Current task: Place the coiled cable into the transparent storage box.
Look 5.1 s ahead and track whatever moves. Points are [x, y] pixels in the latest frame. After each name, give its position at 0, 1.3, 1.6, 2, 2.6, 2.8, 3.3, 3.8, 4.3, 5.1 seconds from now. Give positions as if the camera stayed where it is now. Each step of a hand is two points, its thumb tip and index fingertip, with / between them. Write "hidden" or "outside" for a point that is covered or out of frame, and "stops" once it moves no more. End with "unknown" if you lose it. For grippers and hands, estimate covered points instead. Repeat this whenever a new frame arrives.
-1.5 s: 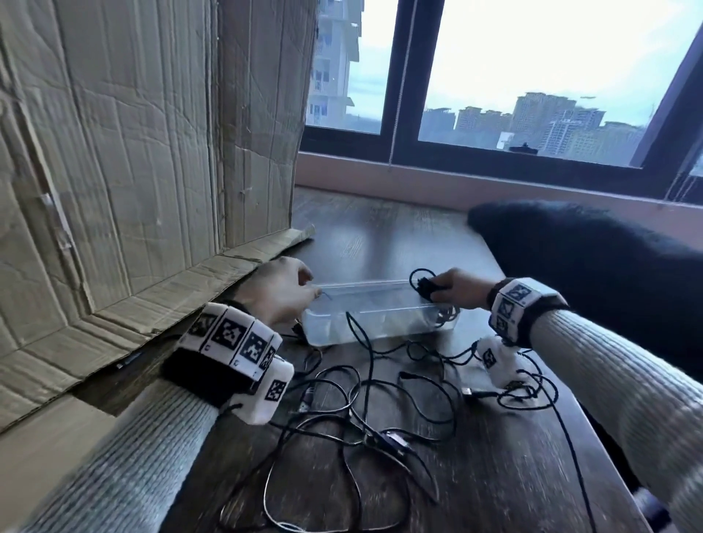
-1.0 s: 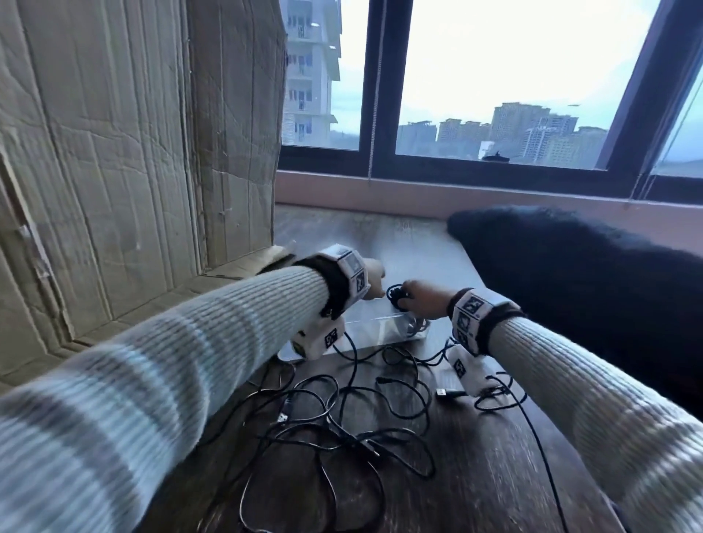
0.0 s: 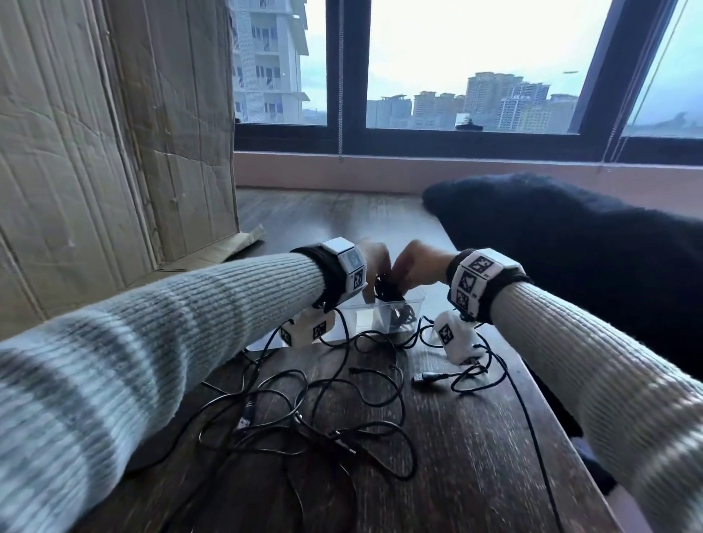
small coiled black cable: [388, 291] [401, 298] [401, 300] [392, 302] [378, 306] [376, 308] [376, 308] [375, 305] [367, 313] [348, 357]
black USB cable: [464, 371] [464, 371] [464, 371] [464, 371] [464, 371] [464, 371] [464, 371] [464, 371] [464, 371] [457, 311]
left hand: [371, 302]/[382, 282] [380, 285]/[388, 281] [381, 294]/[390, 273] unknown
right hand: [400, 290]/[392, 284] [401, 286]/[408, 280] [397, 294]/[403, 289] [430, 296]/[431, 296] [396, 295]/[401, 289] [386, 301]/[392, 291] [377, 306]/[387, 286] [385, 306]/[380, 289] [381, 307]/[382, 295] [469, 255]/[455, 252]

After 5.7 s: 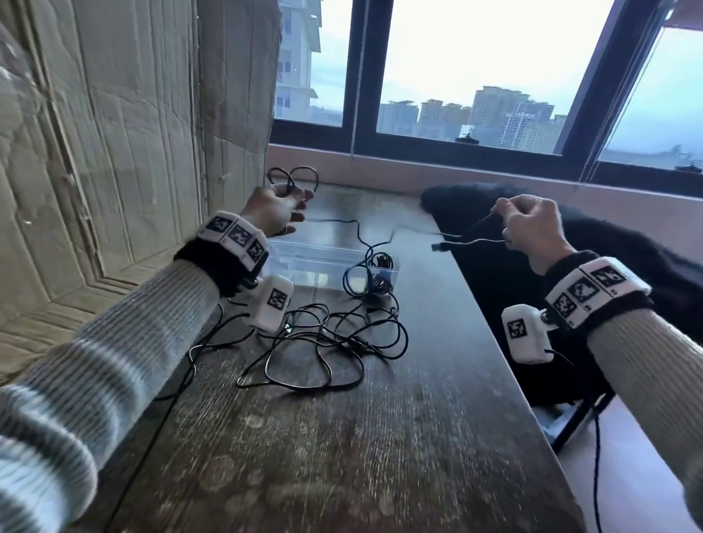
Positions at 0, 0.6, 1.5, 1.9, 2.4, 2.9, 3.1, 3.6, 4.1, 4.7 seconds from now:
black USB cable: [362, 236] [358, 240] [383, 219] [345, 213] [351, 230] [351, 216] [337, 202] [320, 230] [342, 210] [316, 199]
left hand: [303, 189]/[315, 197] [358, 227]/[364, 190] [369, 196]/[375, 211] [316, 164]/[326, 166] [349, 195]/[358, 232] [348, 190]/[355, 206] [315, 178]/[339, 186] [297, 161]/[312, 180] [351, 214]/[342, 230] [287, 166]/[299, 175]
right hand: [497, 199]/[490, 214] [417, 170]/[399, 148] [400, 188]/[391, 190] [351, 226]/[350, 236] [354, 220]/[359, 226] [364, 200]/[366, 202] [355, 214]/[356, 214] [339, 220]/[329, 229] [354, 201]/[365, 206] [379, 206]/[365, 219]

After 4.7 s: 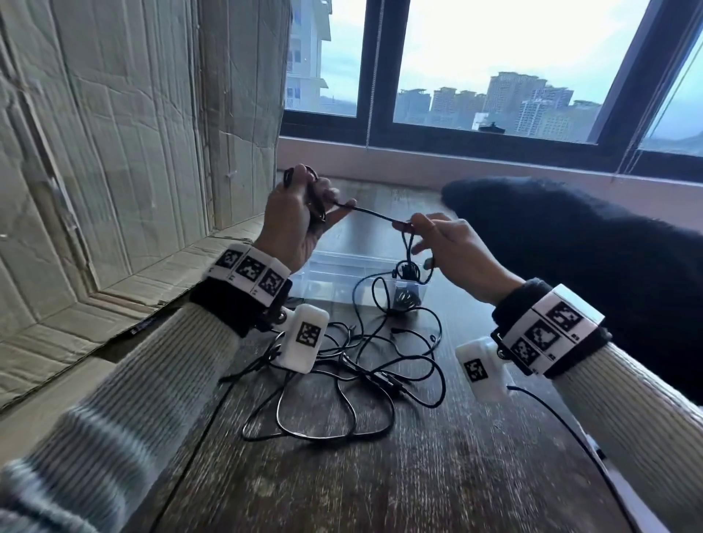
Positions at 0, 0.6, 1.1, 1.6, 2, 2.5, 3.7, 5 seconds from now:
black USB cable: [335, 204] [321, 213] [324, 222] [369, 245] [355, 222] [325, 228] [333, 203] [352, 227]
left hand: [300, 165]/[316, 177] [297, 154]/[299, 174] [295, 130]/[322, 144] [387, 263]/[366, 280] [351, 184]/[365, 206] [331, 172]/[340, 204] [326, 152]/[340, 170] [354, 181]/[367, 203]
right hand: [412, 214]/[394, 227] [461, 225]/[470, 212] [381, 278]/[381, 298] [401, 230]/[401, 234] [386, 278]/[384, 270] [375, 270]/[373, 285] [377, 269]/[362, 280] [410, 248]/[398, 264]

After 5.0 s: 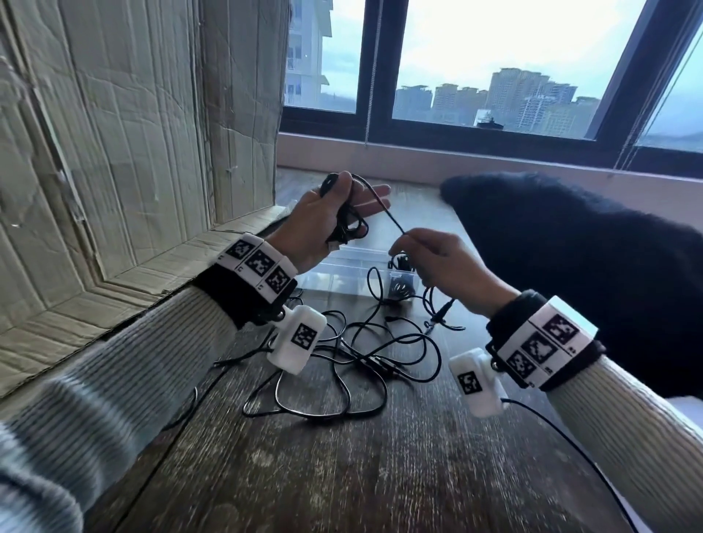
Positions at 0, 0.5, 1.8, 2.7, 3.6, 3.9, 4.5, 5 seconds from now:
black USB cable: [347, 217] [322, 212] [328, 201] [340, 226] [373, 255] [370, 259] [377, 253] [376, 273]
left hand: [348, 172]/[360, 193] [314, 158]/[329, 167] [326, 139]/[343, 162] [351, 186]/[360, 205] [369, 202]/[373, 277] [364, 204]/[385, 264] [374, 200]/[385, 264] [370, 229]/[362, 273]
right hand: [403, 238]/[391, 253] [378, 290]/[366, 291] [380, 263]/[370, 272] [398, 247]/[394, 244] [381, 236]/[383, 231] [369, 246]/[371, 250] [376, 225]/[377, 239] [382, 227]/[373, 229]

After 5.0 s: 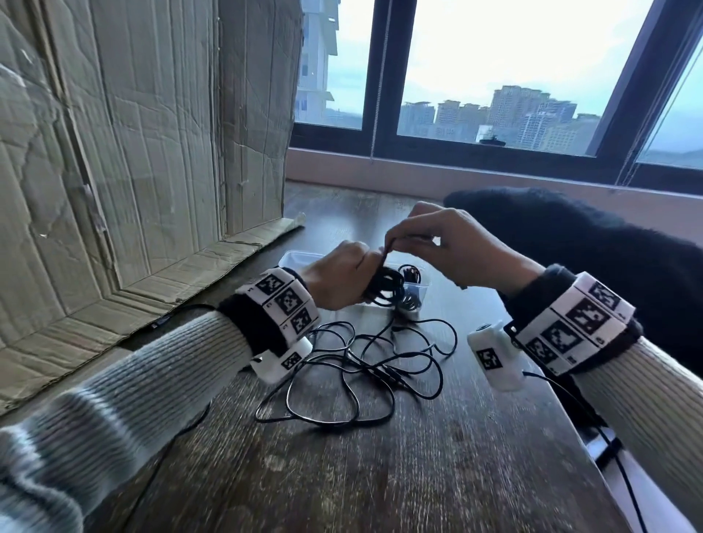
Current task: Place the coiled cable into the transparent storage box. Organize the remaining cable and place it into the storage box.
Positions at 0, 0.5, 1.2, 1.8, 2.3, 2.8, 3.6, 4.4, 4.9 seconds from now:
black USB cable: [386, 284] [381, 237] [403, 276] [390, 246] [404, 247] [399, 213] [387, 286] [385, 297] [386, 299]
left hand: [379, 242]/[372, 283] [361, 203]/[358, 244] [378, 254]/[391, 218] [357, 226]/[361, 213] [381, 223]/[386, 202] [369, 218]/[367, 207] [306, 256]/[303, 263] [306, 262]/[300, 269] [315, 258]/[309, 266]
right hand: [391, 240]/[383, 242] [396, 279]/[392, 289] [394, 246]/[398, 242] [406, 270]/[398, 270] [397, 244]/[435, 201] [405, 184]/[410, 191] [369, 273]/[388, 264] [380, 284]/[380, 279] [377, 285]/[382, 280]

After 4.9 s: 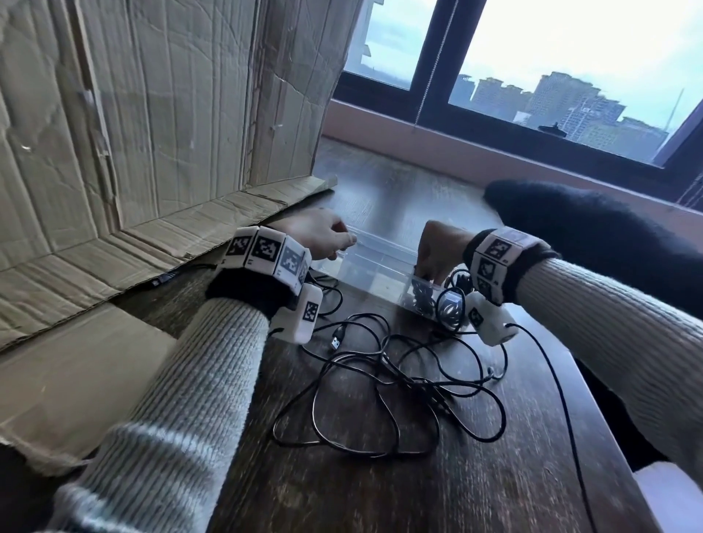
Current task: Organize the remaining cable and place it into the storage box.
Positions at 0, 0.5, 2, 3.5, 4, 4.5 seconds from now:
black USB cable: [423, 293] [425, 298] [444, 307] stops
long black cable: [434, 388] [434, 388] [489, 224] [481, 261] [482, 261] [524, 261]
left hand: [358, 235]/[348, 243] [361, 238]/[353, 244] [455, 189]/[457, 201] [435, 252]/[440, 238] [431, 173]/[438, 174] [511, 184]/[515, 179]
right hand: [419, 277]/[425, 272] [425, 281]/[426, 268] [547, 221]/[551, 199] [568, 226]/[557, 242] [611, 319]/[606, 324] [577, 216]/[585, 159]

